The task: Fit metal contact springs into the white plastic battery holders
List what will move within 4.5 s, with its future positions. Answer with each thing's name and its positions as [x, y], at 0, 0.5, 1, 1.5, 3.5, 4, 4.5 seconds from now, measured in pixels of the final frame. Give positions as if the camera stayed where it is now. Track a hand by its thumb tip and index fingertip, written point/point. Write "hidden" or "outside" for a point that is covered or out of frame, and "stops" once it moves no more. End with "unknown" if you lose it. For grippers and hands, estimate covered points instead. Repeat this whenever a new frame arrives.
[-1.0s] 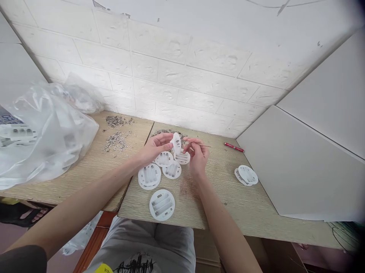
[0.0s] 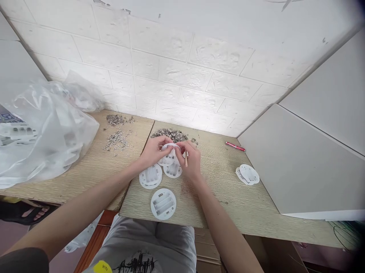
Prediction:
round white battery holder: [170, 148] [171, 149] [182, 152] [196, 201] [193, 210] [192, 210] [192, 203]
thin wooden stick: [186, 159] [185, 159] [196, 164] hidden hidden [208, 206] [208, 207]
left hand: [175, 148]/[173, 146] [174, 149]/[173, 149] [186, 155]/[184, 154] [196, 188]/[192, 189] [191, 195]/[193, 194] [191, 195]/[192, 194] [145, 150]/[147, 150]
right hand: [177, 147]/[175, 147] [176, 149]/[174, 149] [189, 154]/[186, 156] [204, 188]/[200, 192] [200, 196]/[200, 201] [196, 194]/[197, 200] [197, 193]/[196, 198]

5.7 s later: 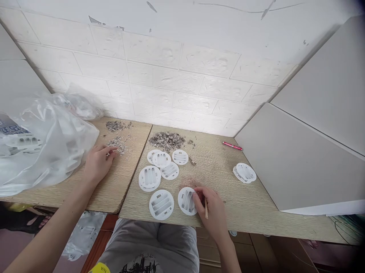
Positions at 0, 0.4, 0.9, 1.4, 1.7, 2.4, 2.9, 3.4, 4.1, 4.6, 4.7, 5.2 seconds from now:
round white battery holder: [188, 200] [190, 199] [189, 196] [189, 196] [189, 196] [195, 198] [181, 156] [172, 146] stops
thin wooden stick: [206, 208] [207, 206] [215, 209] [203, 218] [212, 217] [228, 214] [201, 162] [186, 148] [187, 152] stops
small metal contact spring: hidden [117, 151] [126, 152] [179, 197] [188, 196] [204, 194] [188, 152] hidden hidden hidden hidden hidden
left hand: [115, 151]/[118, 150] [117, 150]/[119, 150] [125, 154]/[125, 154] [171, 200]/[179, 203] [184, 207]/[188, 211] [193, 215]/[205, 188] [189, 171]/[189, 142] [179, 158]/[173, 134] [175, 154]/[176, 138] [176, 155]/[174, 141] stops
right hand: [194, 192]/[193, 195] [196, 190]/[195, 192] [204, 189]/[200, 187] [181, 200]/[178, 209] [188, 202]/[185, 206] [207, 192]/[206, 200] [189, 152]/[188, 157] [177, 138]/[176, 140] [178, 143]/[177, 146] [179, 143]/[179, 146] [179, 143]/[179, 147] [177, 145]/[178, 149]

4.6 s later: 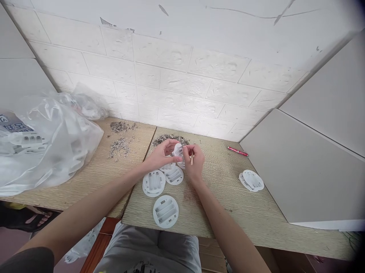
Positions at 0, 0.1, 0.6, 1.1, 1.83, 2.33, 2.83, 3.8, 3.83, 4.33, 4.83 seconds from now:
round white battery holder: [179, 150] [178, 150] [177, 150] [177, 151] [173, 146] [168, 145] [169, 148] [171, 150] stops
thin wooden stick: [192, 159] [191, 159] [191, 158] [192, 159] [215, 156] [204, 168] [195, 157] [193, 167] stops
small metal pick tool: [198, 166] [198, 166] [198, 166] [198, 166] [198, 166] [196, 161] [185, 150] [182, 152] stops
left hand: [181, 160]/[179, 144] [181, 160]/[179, 145] [182, 162]/[180, 146] [183, 164]/[182, 147] [172, 140]/[176, 141] [167, 134]/[174, 141] [169, 137]/[176, 142] [172, 140]/[180, 143] [172, 140]/[180, 143] [173, 141]/[180, 144] [175, 143]/[178, 149]
right hand: [185, 147]/[184, 150] [185, 147]/[185, 151] [182, 149]/[183, 153] [182, 148]/[181, 151] [203, 145]/[198, 149] [201, 165]/[198, 167] [185, 150]/[183, 152] [185, 155]/[179, 153] [185, 155]/[179, 153] [185, 155]/[180, 154] [185, 156]/[181, 156]

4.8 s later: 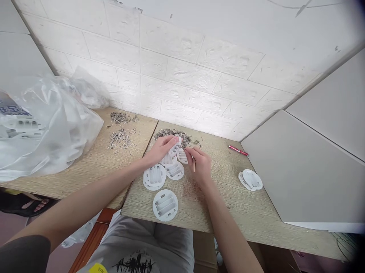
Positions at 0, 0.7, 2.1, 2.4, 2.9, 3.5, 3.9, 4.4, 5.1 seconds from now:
round white battery holder: [176, 146] [178, 146] [178, 142] [180, 143] [184, 146] [182, 145] [182, 146] [182, 147] [179, 141]
thin wooden stick: [194, 165] [191, 165] [198, 157] [195, 159] [198, 160] [198, 160] [196, 162] [192, 162] [197, 159]
left hand: [179, 137]/[181, 144] [183, 142]/[178, 150] [180, 137]/[183, 138] [183, 141]/[184, 139] [188, 146]/[186, 142] [185, 143]/[184, 140] [189, 151]/[184, 141] [189, 151]/[184, 142] [185, 144]/[181, 137]
right hand: [187, 151]/[183, 152] [186, 152]/[183, 156] [192, 148]/[188, 147] [190, 149]/[185, 148] [191, 150]/[187, 152] [191, 151]/[188, 152] [190, 151]/[186, 152] [189, 152]/[186, 157] [190, 150]/[187, 150]

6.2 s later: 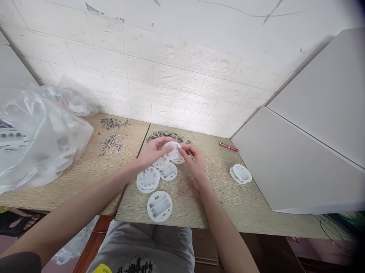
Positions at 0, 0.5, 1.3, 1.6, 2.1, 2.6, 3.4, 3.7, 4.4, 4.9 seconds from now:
round white battery holder: [173, 150] [169, 151] [180, 201] [182, 203] [182, 200] [182, 198] [174, 181] [150, 178] [128, 176] [127, 163]
round white battery holder: [160, 206] [160, 206] [160, 206] [160, 206] [160, 206] hidden hidden hidden [153, 244] [180, 166]
left hand: [175, 148]/[177, 142] [171, 150]/[173, 150] [182, 192]/[185, 197] [185, 195]/[189, 201] unknown
right hand: [180, 149]/[179, 149] [176, 152]/[173, 153] [206, 143]/[202, 143] [208, 142]/[203, 143] [211, 141]/[206, 142] [208, 142]/[203, 143] [223, 142]/[204, 142] [188, 265]/[168, 271] [159, 245]/[151, 240] [182, 163]/[184, 167]

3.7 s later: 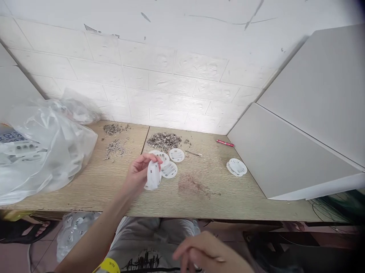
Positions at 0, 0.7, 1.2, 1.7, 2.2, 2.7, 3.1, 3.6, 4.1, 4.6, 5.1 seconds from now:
round white battery holder: [153, 174] [133, 175] [131, 164] [140, 160] [173, 168] [243, 162] [239, 166] [224, 174] stops
round white battery holder: hidden [160, 237] [179, 164] [179, 164] [180, 165] stops
round white battery holder: [161, 159] [161, 159] [161, 159] [161, 159] [161, 159] [161, 159] [161, 159] [161, 159] [161, 161] [161, 145] [167, 143]
thin wooden stick: hidden hidden [192, 160] [190, 160] [223, 160] [255, 160] [249, 161] [191, 141] [187, 143] [184, 144] [180, 145]
left hand: [158, 165]/[156, 162] [134, 166]/[132, 165] [129, 160]/[127, 159] [137, 156]/[135, 156] [170, 168]/[167, 163] [148, 178]/[151, 167] [150, 177]/[153, 165] [164, 155]/[163, 153] [162, 156]/[162, 156] [160, 141]/[154, 143] [166, 151]/[161, 144]
right hand: [190, 245]/[173, 253] [165, 238]/[158, 234] [181, 161]/[184, 164] [183, 159]/[181, 160] [165, 176]/[175, 155] [239, 161]/[252, 157] [235, 164]/[246, 158] [187, 142]/[185, 143] [182, 145]/[181, 145] [177, 142]/[175, 142] [171, 146]/[170, 145]

